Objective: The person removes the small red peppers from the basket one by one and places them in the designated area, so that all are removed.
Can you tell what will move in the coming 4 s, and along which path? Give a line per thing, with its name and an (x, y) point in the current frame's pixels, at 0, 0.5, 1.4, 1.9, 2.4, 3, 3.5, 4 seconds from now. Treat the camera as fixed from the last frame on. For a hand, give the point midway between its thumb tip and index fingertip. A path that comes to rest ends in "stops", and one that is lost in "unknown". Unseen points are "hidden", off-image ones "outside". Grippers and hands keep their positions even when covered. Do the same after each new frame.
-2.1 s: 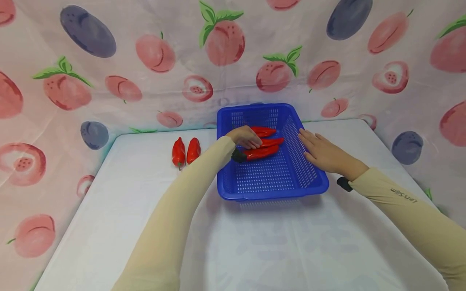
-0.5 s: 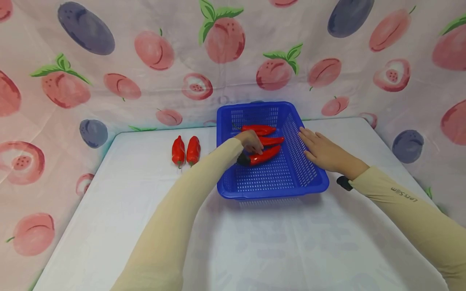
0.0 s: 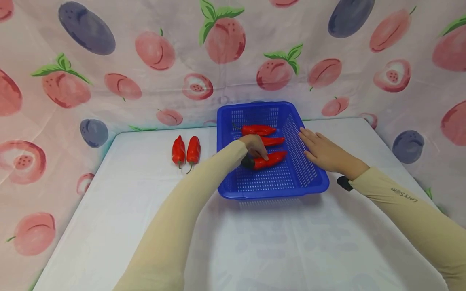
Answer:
small red pepper: (270, 160) (271, 161) (271, 149) (268, 134) (263, 125) (251, 120) (235, 120) (213, 121)
left hand: (269, 158) (269, 158) (270, 147) (266, 134) (261, 126) (250, 122) (233, 121) (212, 122)

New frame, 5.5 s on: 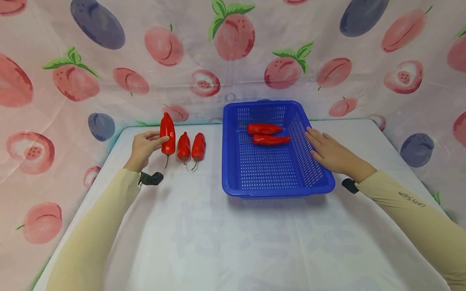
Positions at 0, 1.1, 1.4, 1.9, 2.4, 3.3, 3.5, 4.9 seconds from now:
small red pepper: (167, 134) (167, 147) stops
left hand: (166, 134) (165, 147) (165, 148) (167, 150) (166, 150) (166, 149) (166, 149) (154, 140)

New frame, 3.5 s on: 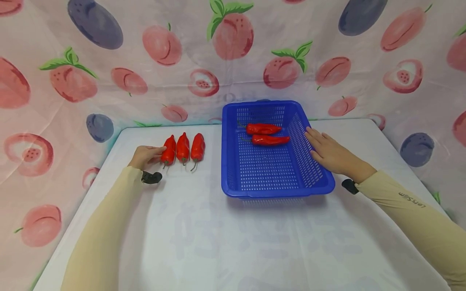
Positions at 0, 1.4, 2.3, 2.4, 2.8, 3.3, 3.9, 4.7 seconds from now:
left hand: (165, 149) (153, 140) (179, 129) (185, 127) (200, 124) (219, 121) (247, 120) (269, 123)

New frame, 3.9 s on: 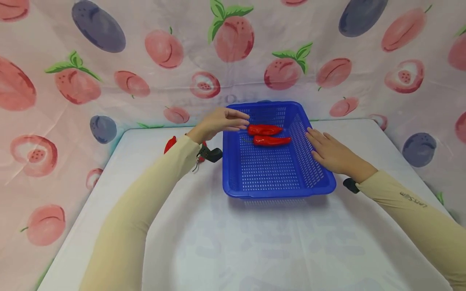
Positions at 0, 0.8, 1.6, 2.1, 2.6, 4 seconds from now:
left hand: (248, 121) (270, 124) (272, 126) (274, 128) (274, 130) (272, 144)

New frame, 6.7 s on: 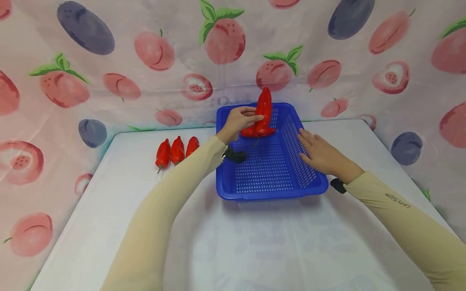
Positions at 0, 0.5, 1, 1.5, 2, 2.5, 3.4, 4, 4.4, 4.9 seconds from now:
small red pepper: (264, 112) (249, 114) (231, 119) (213, 124) (190, 127) (165, 129) (144, 137) (142, 145) (141, 149) (143, 153)
left hand: (261, 114) (247, 117) (229, 122) (211, 125) (189, 127) (163, 129) (144, 137) (140, 146) (140, 150) (140, 154)

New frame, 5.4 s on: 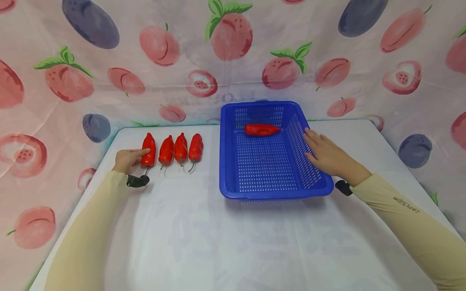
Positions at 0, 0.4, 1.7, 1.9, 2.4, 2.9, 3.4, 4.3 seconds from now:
left hand: (145, 151) (147, 151) (144, 150) (143, 149) (140, 147) (138, 141) (146, 132) (194, 118)

